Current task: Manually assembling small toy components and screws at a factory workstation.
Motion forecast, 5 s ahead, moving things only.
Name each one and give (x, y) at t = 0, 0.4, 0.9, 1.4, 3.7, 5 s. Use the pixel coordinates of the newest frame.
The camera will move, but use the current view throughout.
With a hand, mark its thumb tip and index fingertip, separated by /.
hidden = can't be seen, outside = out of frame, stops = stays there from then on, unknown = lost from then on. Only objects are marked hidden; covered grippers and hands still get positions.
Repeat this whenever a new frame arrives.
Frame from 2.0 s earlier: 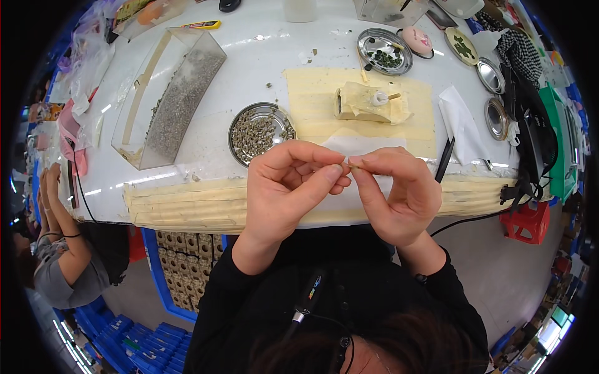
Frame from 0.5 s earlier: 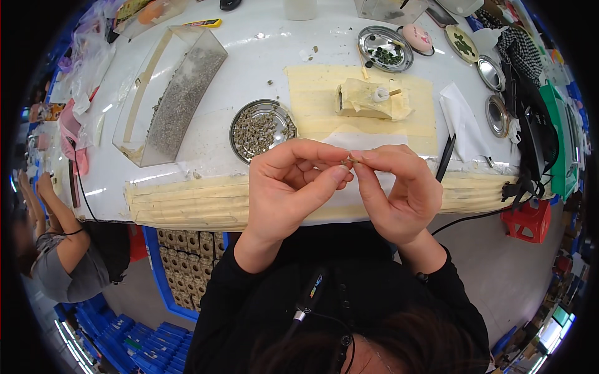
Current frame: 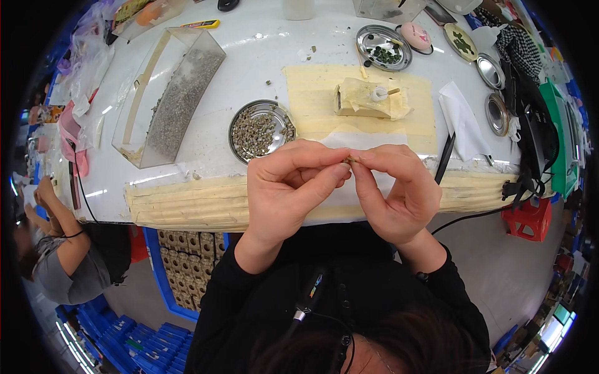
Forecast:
small metal part with a pin: (346, 162) (344, 158) (337, 164) (335, 168) stops
tiny metal cap: hidden hidden hidden hidden (360, 166) (392, 160)
left hand: (337, 174)/(342, 154) (334, 171)/(338, 150) (327, 164)/(328, 145) (324, 168)/(323, 152) stops
right hand: (356, 164)/(363, 154) (354, 163)/(362, 153) (349, 167)/(353, 158) (414, 160)/(419, 155) (356, 170)/(369, 160) (402, 157)/(386, 149)

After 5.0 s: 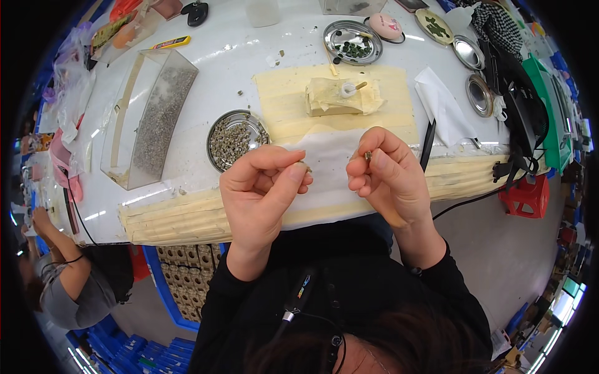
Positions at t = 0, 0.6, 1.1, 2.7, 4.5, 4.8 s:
tiny metal cap: (368, 156) (371, 154) (370, 157) (356, 160) (362, 163) (362, 161)
right hand: (377, 152)/(360, 146) (384, 145)/(363, 145) (381, 146)/(357, 149) (362, 152)/(341, 153) (374, 156)/(348, 150) (375, 153)/(349, 148)

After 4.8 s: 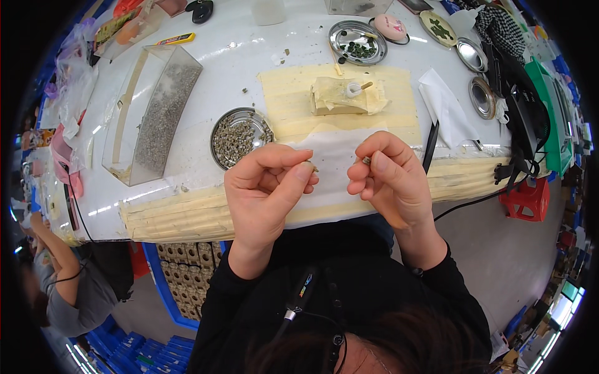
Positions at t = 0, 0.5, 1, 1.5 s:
tiny metal cap: (367, 160) (362, 162) (348, 159) (324, 173)
right hand: (379, 153)/(354, 147) (371, 158)/(356, 145) (362, 159)/(356, 148) (333, 178)/(335, 166)

